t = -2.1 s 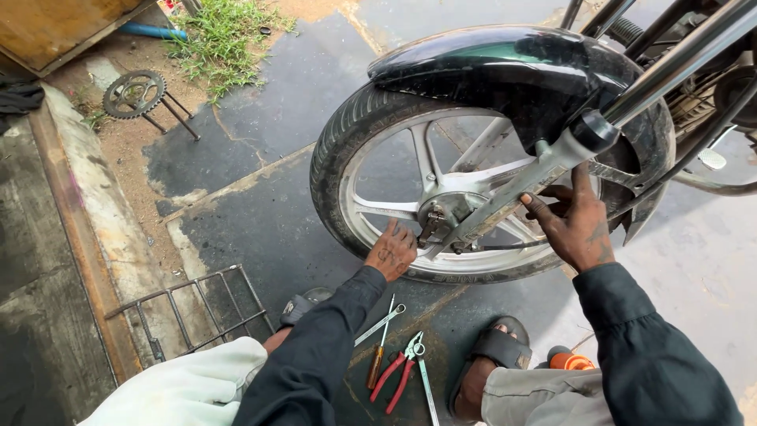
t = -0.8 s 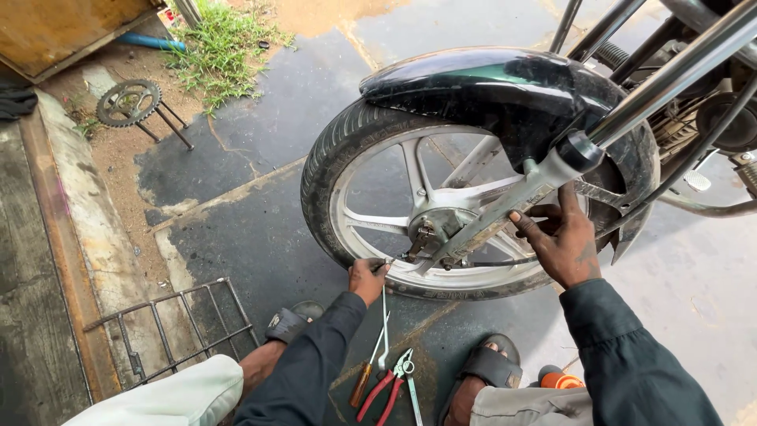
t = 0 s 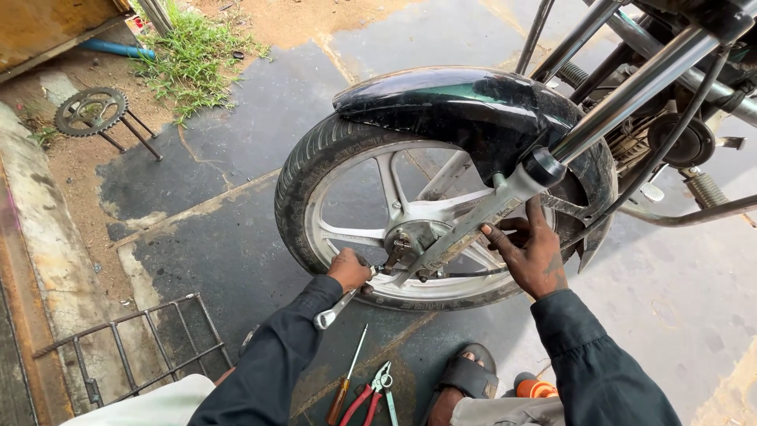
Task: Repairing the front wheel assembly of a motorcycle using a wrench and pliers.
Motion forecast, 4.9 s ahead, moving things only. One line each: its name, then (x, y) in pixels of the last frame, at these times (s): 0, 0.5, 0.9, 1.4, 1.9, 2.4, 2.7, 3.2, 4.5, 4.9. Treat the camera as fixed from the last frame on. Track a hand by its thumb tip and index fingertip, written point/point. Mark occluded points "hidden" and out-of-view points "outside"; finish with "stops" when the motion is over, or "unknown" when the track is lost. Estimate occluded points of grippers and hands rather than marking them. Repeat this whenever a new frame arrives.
silver ring wrench: (344, 301) (369, 301) (373, 285) (382, 308) (375, 282) (371, 321) (365, 321) (359, 304) (352, 312) (354, 301)
left hand: (370, 268)/(362, 262) (380, 271)/(376, 263) (376, 278)/(377, 260) (382, 270)/(377, 263) (385, 280)/(386, 260) (383, 271)/(377, 271) (385, 273)/(376, 264) (369, 275)/(368, 257) (376, 279)/(371, 272) (372, 270)/(366, 264)

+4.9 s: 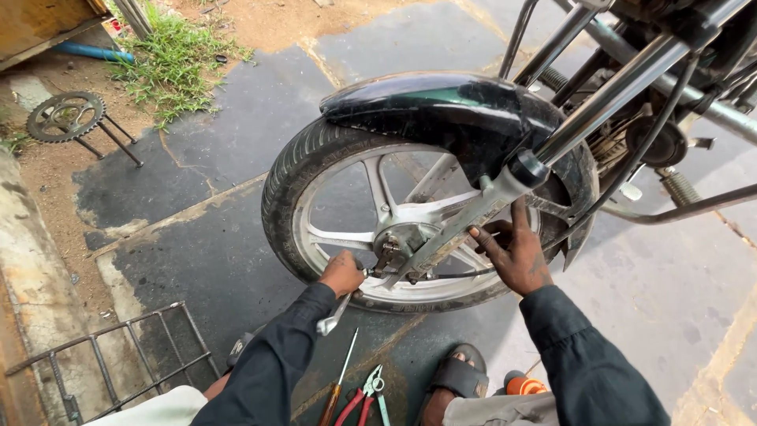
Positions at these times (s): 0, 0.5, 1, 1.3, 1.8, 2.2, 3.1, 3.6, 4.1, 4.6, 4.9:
silver ring wrench: (343, 304) (351, 309) (358, 309) (353, 293) (349, 310) (356, 308) (336, 318) (352, 322) (354, 303) (345, 320) (356, 316)
left hand: (360, 273)/(354, 267) (372, 269)/(364, 259) (370, 275)/(371, 259) (362, 274)/(362, 258) (367, 264)/(364, 261) (371, 273)/(367, 272) (358, 276)/(358, 259) (369, 277)/(360, 267) (358, 278)/(358, 259) (365, 276)/(358, 269) (372, 278)/(366, 268)

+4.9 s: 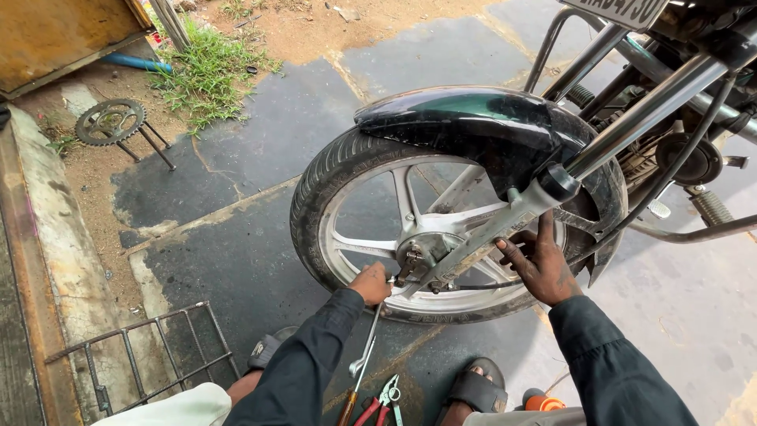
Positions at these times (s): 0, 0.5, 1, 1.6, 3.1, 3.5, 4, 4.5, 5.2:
silver ring wrench: (374, 324) (370, 319) (380, 328) (385, 283) (359, 327) (376, 322) (382, 301) (368, 330) (387, 312)
left hand: (391, 287)/(385, 277) (376, 289)/(376, 268) (390, 282)/(381, 278) (395, 285)/(393, 269) (376, 282)/(374, 267) (390, 280)/(386, 279) (387, 289)/(388, 270) (379, 279)/(378, 269) (389, 288)/(387, 270)

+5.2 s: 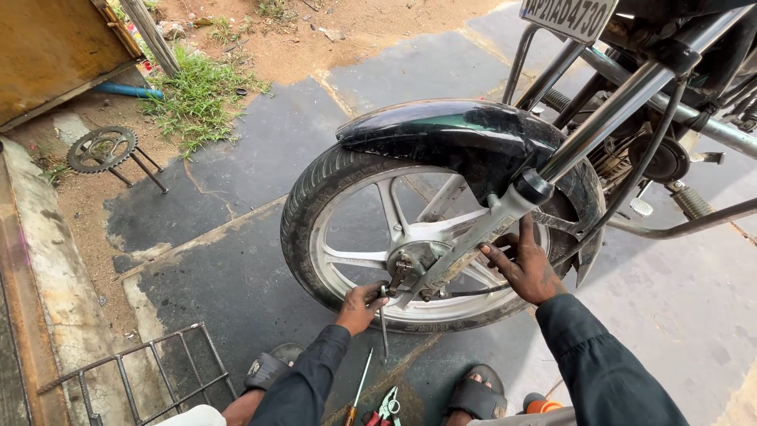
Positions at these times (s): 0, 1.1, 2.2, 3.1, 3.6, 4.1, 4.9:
silver ring wrench: (383, 324) (369, 343) (368, 330) (350, 357) stops
left hand: (385, 299)/(382, 282) (386, 297)/(383, 285) (385, 296)/(381, 294) (377, 324)/(367, 296) (372, 300)/(372, 283) unknown
right hand: (487, 249)/(526, 198) (488, 250)/(528, 197) (485, 249)/(524, 196) (479, 251)/(521, 201) (480, 249)/(490, 237) (480, 255)/(489, 251) (460, 242)/(473, 238)

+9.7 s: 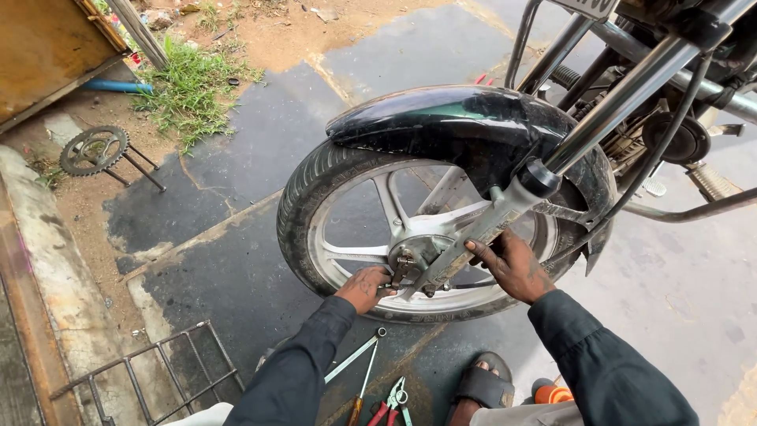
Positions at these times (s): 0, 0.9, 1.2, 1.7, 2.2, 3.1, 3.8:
motorcycle front wheel: (429, 234) (438, 240) (449, 252) (544, 323) (556, 311) (541, 302) (522, 303)
left hand: (393, 293)/(388, 280) (341, 207)/(303, 159) (357, 255)/(310, 195) outside/(481, 341) (557, 251)/(522, 204) (515, 251)/(491, 232) (524, 239)/(495, 222)
right hand: (471, 248)/(477, 243) (467, 248)/(490, 251) (503, 252)/(513, 262) (621, 320)/(605, 302) (749, 389)/(716, 366) outside outside

